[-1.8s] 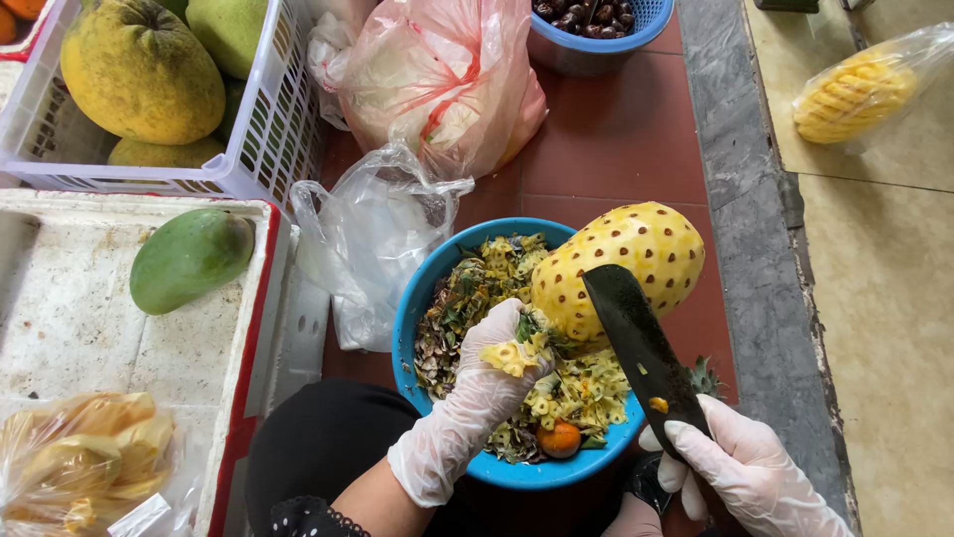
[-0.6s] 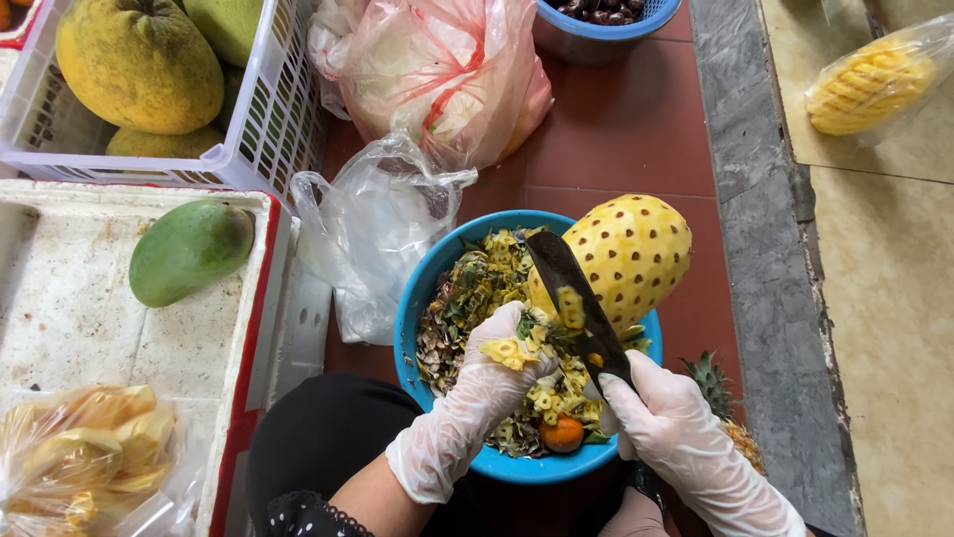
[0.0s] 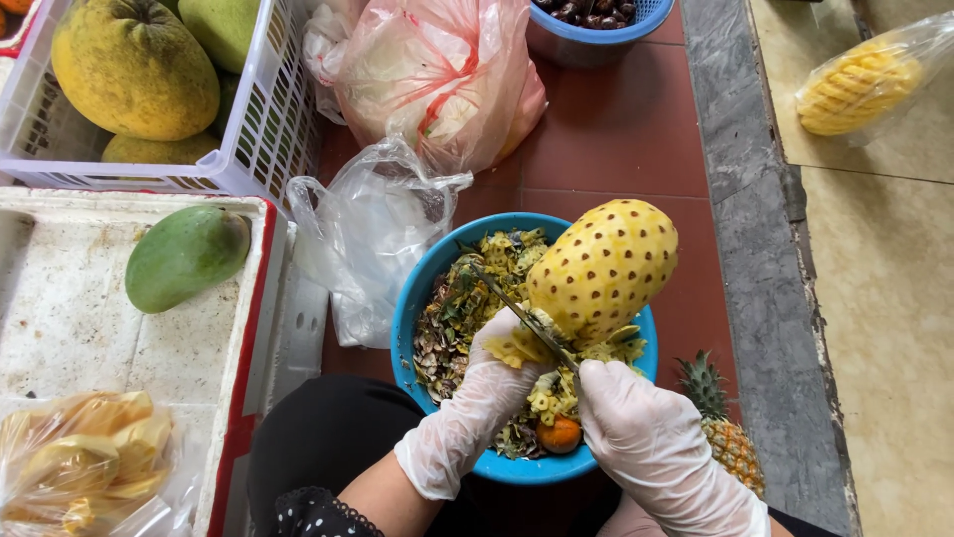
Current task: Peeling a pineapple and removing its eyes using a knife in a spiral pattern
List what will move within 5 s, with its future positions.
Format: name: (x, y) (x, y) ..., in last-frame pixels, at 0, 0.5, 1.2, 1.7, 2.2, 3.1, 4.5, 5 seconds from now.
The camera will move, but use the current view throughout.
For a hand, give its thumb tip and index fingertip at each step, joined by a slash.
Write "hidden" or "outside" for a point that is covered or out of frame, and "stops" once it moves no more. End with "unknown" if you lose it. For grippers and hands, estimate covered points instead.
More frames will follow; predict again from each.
peeled pineapple with brown eyes: (602, 270) (610, 263) (623, 267) (610, 278) (615, 269) (623, 283) (629, 299) (603, 282)
large dark-bladed knife: (549, 340) (657, 389) (588, 336) (557, 347) (658, 379) (611, 352) (592, 359) (639, 373)
left hand: (557, 357)/(555, 314) (548, 367)/(555, 333) (552, 378)/(560, 343) (559, 374)/(550, 374) (558, 372)/(561, 350) (557, 385)/(565, 369) (566, 395)/(559, 408) (551, 381)/(561, 391)
right hand: (597, 387)/(591, 388) (676, 442)/(656, 449) (610, 391)/(613, 395) (603, 387)/(599, 380) (680, 431)/(661, 447) (629, 402)/(614, 416) (612, 414)/(607, 419) (658, 426)/(638, 442)

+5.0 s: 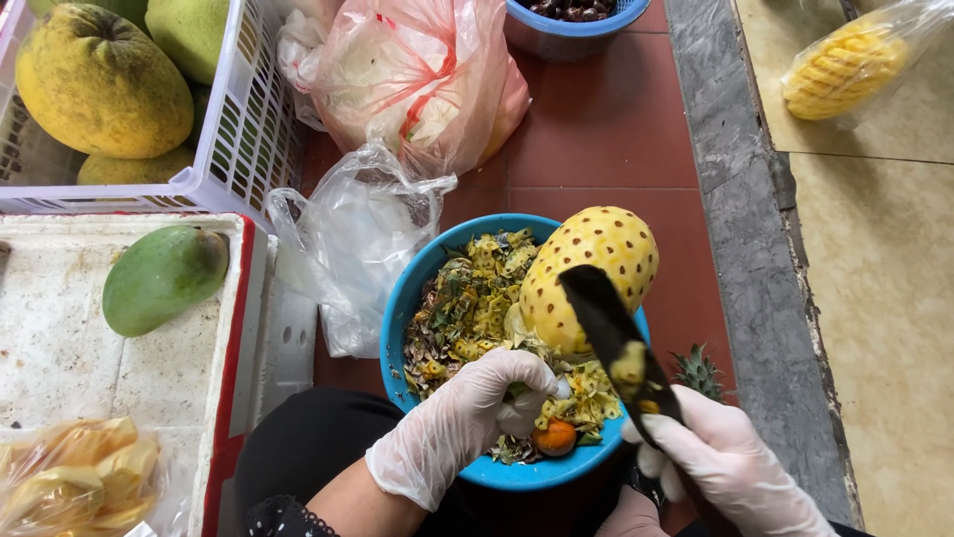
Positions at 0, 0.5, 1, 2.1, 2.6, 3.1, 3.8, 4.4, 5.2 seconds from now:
peeled pineapple with brown eyes: (590, 277) (605, 285) (601, 284) (598, 291) (589, 292) (602, 294) (596, 293) (581, 286) (558, 234)
large dark-bladed knife: (632, 367) (640, 378) (603, 356) (608, 373) (672, 385) (636, 396) (600, 379) (600, 377) (594, 406)
left hand: (542, 380)/(553, 389) (539, 393)/(551, 407) (541, 397)/(551, 411) (547, 406)/(517, 417) (545, 394)/(520, 417) (544, 407)/(549, 424) (548, 414)/(528, 433) (554, 405)/(535, 425) (531, 342)/(522, 320)
right hand: (653, 420)/(633, 437) (664, 424)/(646, 445) (633, 399)/(628, 424) (647, 424)/(631, 438) (687, 436)/(666, 448) (657, 440)/(634, 438) (636, 426)/(622, 414) (630, 430)/(627, 435) (637, 490)/(647, 486)

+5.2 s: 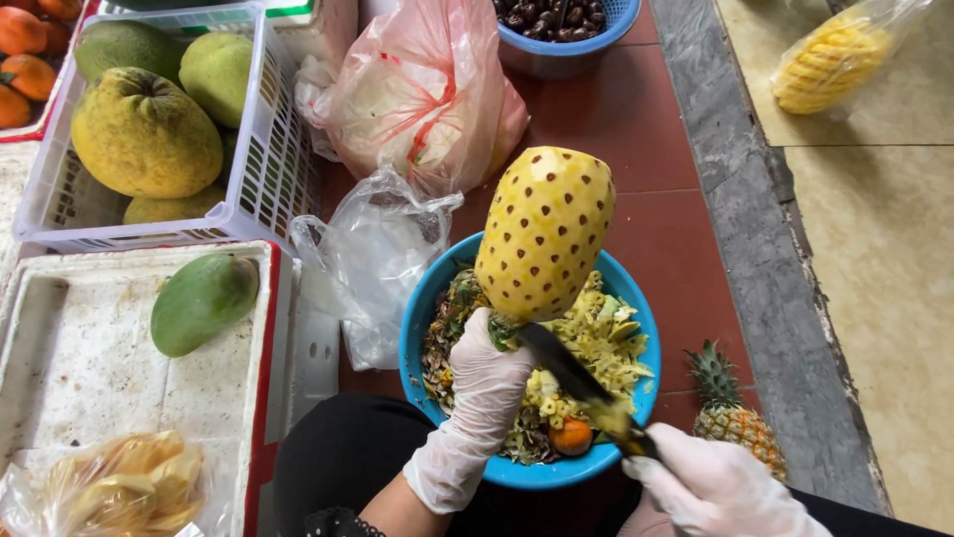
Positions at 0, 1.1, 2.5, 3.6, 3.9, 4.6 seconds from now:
peeled pineapple with brown eyes: (546, 233) (518, 218) (645, 279) (679, 299) (670, 289) (702, 311)
large dark-bladed knife: (596, 397) (634, 381) (793, 305) (709, 300) (708, 298) (736, 313)
left hand: (527, 334)/(517, 314) (517, 345)/(504, 309) (584, 411)/(581, 411) (566, 360)/(546, 335) (618, 383)/(611, 318) (593, 464)/(570, 321)
right hand: (642, 476)/(652, 472) (671, 443)/(681, 457) (795, 334)/(709, 301) (695, 339)/(652, 332) (696, 344)/(655, 336) (734, 324)/(685, 314)

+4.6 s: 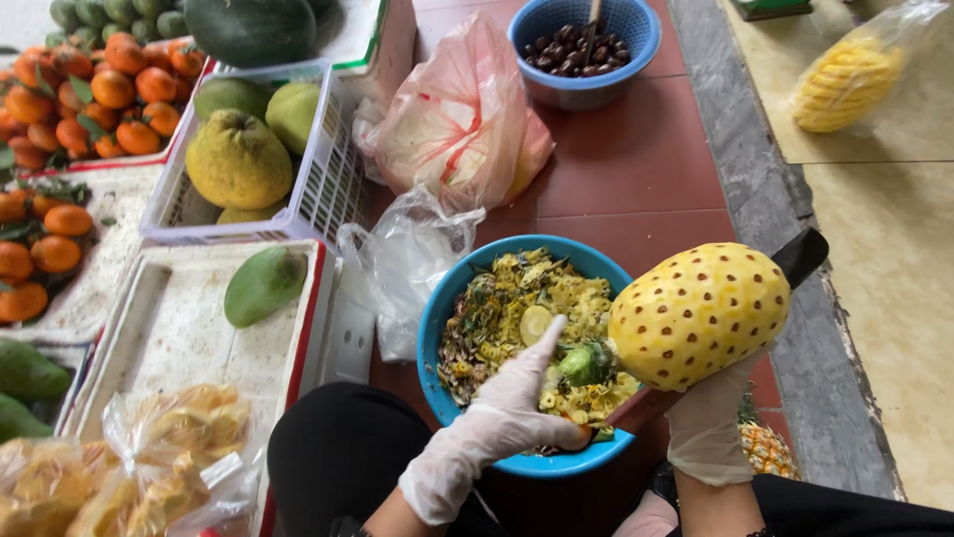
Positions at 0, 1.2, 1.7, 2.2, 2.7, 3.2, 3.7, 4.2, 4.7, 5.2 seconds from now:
peeled pineapple with brown eyes: (698, 315) (514, 284) (565, 290) (621, 314) (641, 250) (561, 247) (564, 249) (562, 253) (560, 248) (549, 246)
large dark-bladed knife: (730, 316) (667, 307) (654, 303) (676, 309) (765, 185) (655, 284) (582, 349) (578, 353) (558, 322) (598, 321)
left hand: (570, 442)/(560, 316) (418, 266)/(453, 250) (472, 264)/(490, 262) (553, 346)/(547, 219) (608, 288)/(632, 258) (553, 330)/(563, 325) (544, 331)/(552, 324) (545, 339)/(551, 332) (543, 340)/(552, 338) (533, 328)/(533, 330)
right hand: (728, 327)/(681, 318) (703, 330)/(614, 320) (701, 310)/(610, 311) (716, 307)/(654, 307) (811, 223)/(699, 254) (651, 372)/(623, 344) (590, 393)/(599, 366) (592, 395)/(600, 387) (577, 375)/(586, 377) (627, 366)/(580, 409)

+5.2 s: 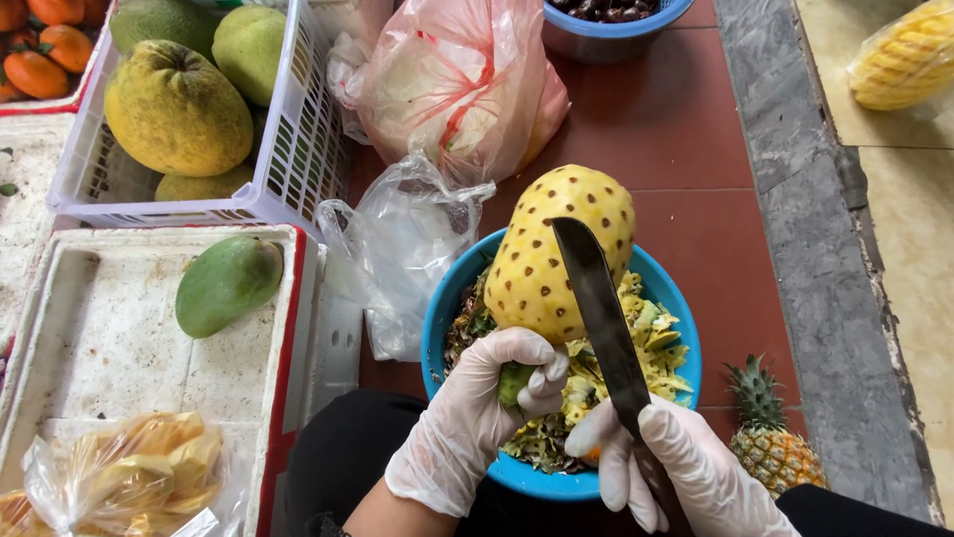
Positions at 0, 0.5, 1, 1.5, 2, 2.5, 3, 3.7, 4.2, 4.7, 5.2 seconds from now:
peeled pineapple with brown eyes: (560, 254) (574, 264) (571, 259) (560, 216) (565, 203) (555, 202) (540, 192) (546, 199) (548, 205) (564, 215) (535, 188)
large dark-bladed knife: (614, 346) (607, 343) (594, 329) (575, 289) (583, 315) (573, 310) (555, 294) (581, 282) (578, 284) (572, 249) (559, 307)
left hand: (537, 354)/(539, 359) (545, 362)/(547, 369) (544, 355)/(544, 363) (554, 319)/(558, 283) (555, 291)/(553, 264) (552, 281)/(548, 253) (540, 282)/(535, 251) (533, 292)/(543, 259) (533, 293)/(543, 267) (543, 306)/(557, 278) (533, 290)/(500, 205)
right hand: (652, 409)/(588, 446) (646, 400)/(585, 440) (630, 370)/(579, 419) (604, 358)/(572, 382) (593, 366)/(600, 367) (583, 362)/(591, 364) (562, 340)/(570, 349) (609, 320)/(556, 369) (603, 321)/(558, 369) (595, 298)/(558, 352) (571, 363)/(581, 371)

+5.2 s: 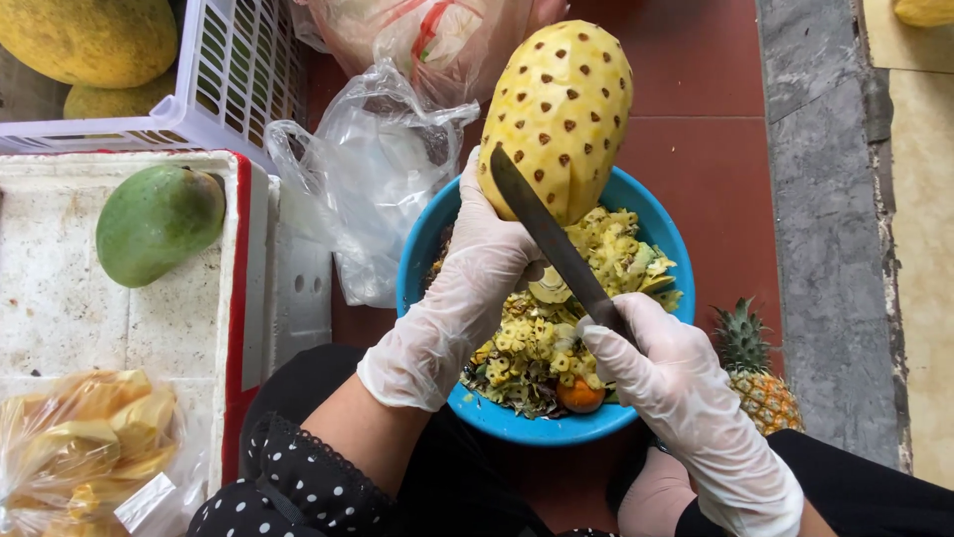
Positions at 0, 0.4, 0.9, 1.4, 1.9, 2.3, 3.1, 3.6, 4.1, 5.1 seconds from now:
peeled pineapple with brown eyes: (556, 124) (559, 128) (559, 129) (577, 129) (583, 133) (588, 137) (590, 112) (593, 122) (601, 125) (582, 125)
large dark-bladed knife: (574, 268) (576, 263) (575, 258) (572, 231) (571, 236) (578, 249) (566, 215) (612, 225) (607, 222) (559, 262)
left hand: (549, 250)/(510, 144) (549, 254)/(500, 153) (557, 245)/(493, 147) (561, 245)/(495, 148) (569, 248)/(501, 145) (571, 250)/(506, 152) (559, 219)/(478, 110) (546, 247)/(501, 120) (547, 253)/(505, 122) (545, 224)/(479, 112)
right hand: (587, 334)/(593, 338) (590, 326)/(597, 334) (587, 317)/(604, 326) (576, 292)/(592, 324) (584, 305)/(595, 313) (585, 311)/(594, 316) (575, 289)/(563, 306) (649, 282)/(580, 335) (638, 277)/(576, 333) (573, 328)/(584, 332)

